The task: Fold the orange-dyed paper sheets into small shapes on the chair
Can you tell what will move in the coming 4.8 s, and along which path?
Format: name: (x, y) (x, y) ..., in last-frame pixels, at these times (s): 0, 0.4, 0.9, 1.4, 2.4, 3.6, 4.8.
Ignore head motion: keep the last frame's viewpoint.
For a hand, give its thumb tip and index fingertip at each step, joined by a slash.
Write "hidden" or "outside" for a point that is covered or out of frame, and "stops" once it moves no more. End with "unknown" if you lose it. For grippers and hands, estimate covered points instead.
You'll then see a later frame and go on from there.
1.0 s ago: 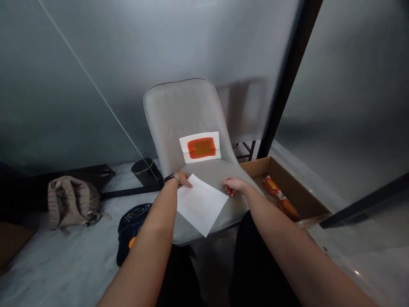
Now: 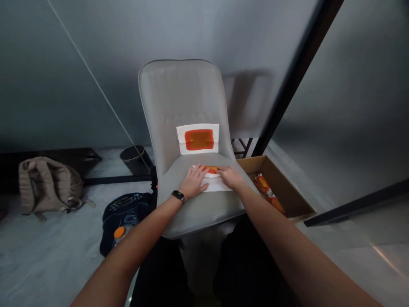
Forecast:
left hand: (208, 183)/(208, 169) (210, 190)/(211, 179) (208, 187)/(207, 172) (206, 186)/(207, 174) (205, 187)/(207, 176) (210, 190)/(207, 176) (211, 191)/(207, 176)
right hand: (221, 174)/(213, 171) (218, 192)/(215, 183) (219, 193)/(218, 188) (220, 193)/(216, 186) (221, 193)/(216, 190) (216, 193)/(214, 188) (203, 184)/(208, 170)

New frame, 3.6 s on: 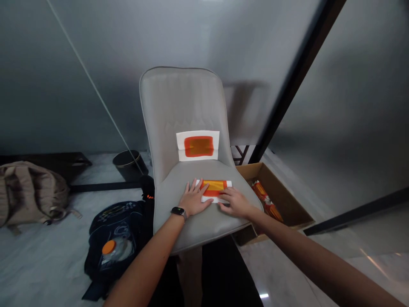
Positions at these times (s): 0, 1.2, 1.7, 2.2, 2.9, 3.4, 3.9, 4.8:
white paper sheet with orange and gold patch: (213, 190) (208, 190) (214, 191) (213, 191) (212, 190) (205, 185) (205, 192) (204, 193)
left hand: (212, 200)/(207, 184) (213, 200)/(208, 185) (213, 200)/(209, 186) (212, 195)/(208, 184) (205, 189)/(206, 181) (194, 177)/(199, 175) (199, 196)/(202, 187) (196, 196)/(200, 191)
right hand: (219, 203)/(216, 198) (205, 193)/(209, 178) (222, 191)/(227, 181) (226, 190)/(225, 182) (220, 188)/(220, 178) unknown

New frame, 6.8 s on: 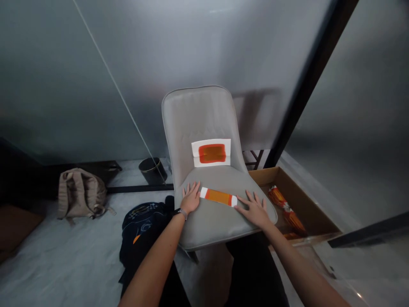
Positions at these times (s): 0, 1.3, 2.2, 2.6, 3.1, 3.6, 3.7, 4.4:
white paper sheet with orange and gold patch: (219, 197) (217, 192) (216, 206) (217, 202) (214, 206) stops
left hand: (200, 191)/(200, 182) (211, 191)/(217, 184) (216, 194)/(222, 194) (218, 194)/(223, 193) (219, 199)/(226, 196) (220, 198)/(226, 198) (220, 199)/(226, 198) (219, 200)/(219, 192)
right hand: (235, 205)/(238, 196) (237, 191)/(239, 189) (229, 191)/(229, 187) (228, 194)/(229, 194) (229, 202)/(223, 200) stops

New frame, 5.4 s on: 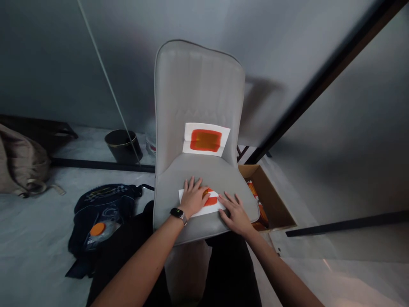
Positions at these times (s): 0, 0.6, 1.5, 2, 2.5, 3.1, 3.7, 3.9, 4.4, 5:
white paper sheet with orange and gold patch: (203, 202) (203, 205) (209, 207) (208, 208) (207, 209) (209, 207) (206, 198) (207, 195) (208, 193) (205, 200)
left hand: (209, 194)/(209, 188) (209, 186)/(211, 182) (203, 193)/(205, 188) (203, 191)/(205, 184) (203, 192)/(206, 182) (204, 192)/(206, 182) (200, 176)/(198, 171) (199, 174)/(196, 171) (201, 177)/(199, 175) (199, 192)/(207, 185)
right hand: (221, 211)/(217, 198) (245, 204)/(257, 199) (213, 185)/(209, 184) (213, 194)/(205, 188) (212, 195)/(205, 191) (212, 194)/(209, 185) (218, 185)/(217, 180) (218, 189)/(215, 189) (220, 189)/(216, 190) (217, 190)/(211, 187)

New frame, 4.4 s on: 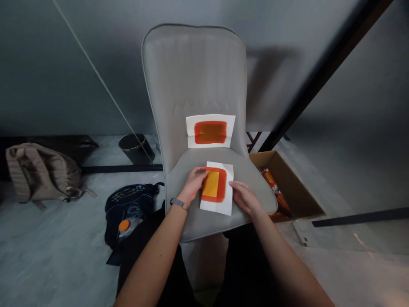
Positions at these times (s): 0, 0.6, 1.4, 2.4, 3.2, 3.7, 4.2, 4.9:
white paper sheet with orange and gold patch: (217, 188) (215, 195) (214, 201) stops
left hand: (208, 172)/(206, 170) (208, 188)/(215, 180) (200, 195)/(207, 186) (195, 198)/(209, 189) (214, 208)/(211, 190) (212, 208)/(201, 188) (210, 209)/(207, 191) (210, 208)/(202, 183)
right hand: (228, 183)/(225, 184) (227, 183)/(219, 181) (228, 198)/(218, 194) (224, 201)/(213, 196) (223, 221)/(217, 195) (238, 225)/(230, 195) (203, 228)/(208, 193) (220, 219)/(219, 198)

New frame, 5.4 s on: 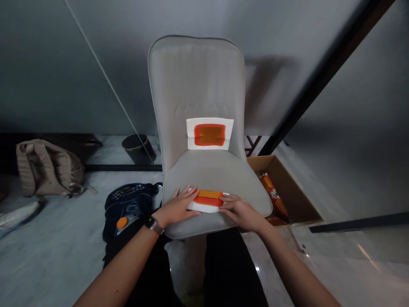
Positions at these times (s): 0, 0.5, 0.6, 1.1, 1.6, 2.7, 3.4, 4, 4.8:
white paper sheet with orange and gold patch: (208, 200) (208, 202) (208, 202) (210, 187) stops
left hand: (200, 212)/(201, 191) (200, 212)/(203, 195) (201, 210)/(204, 195) (211, 202)/(212, 193) (218, 191)/(216, 180) (218, 193)/(215, 182) (217, 192)/(216, 181) (220, 194)/(219, 184) (219, 194)/(219, 183)
right hand: (221, 211)/(217, 210) (224, 211)/(220, 210) (224, 210)/(221, 210) (231, 182)/(229, 183) (231, 182)/(231, 178) (162, 262)/(158, 253) (159, 260)/(158, 247) (142, 288)/(146, 265) (150, 278)/(153, 256)

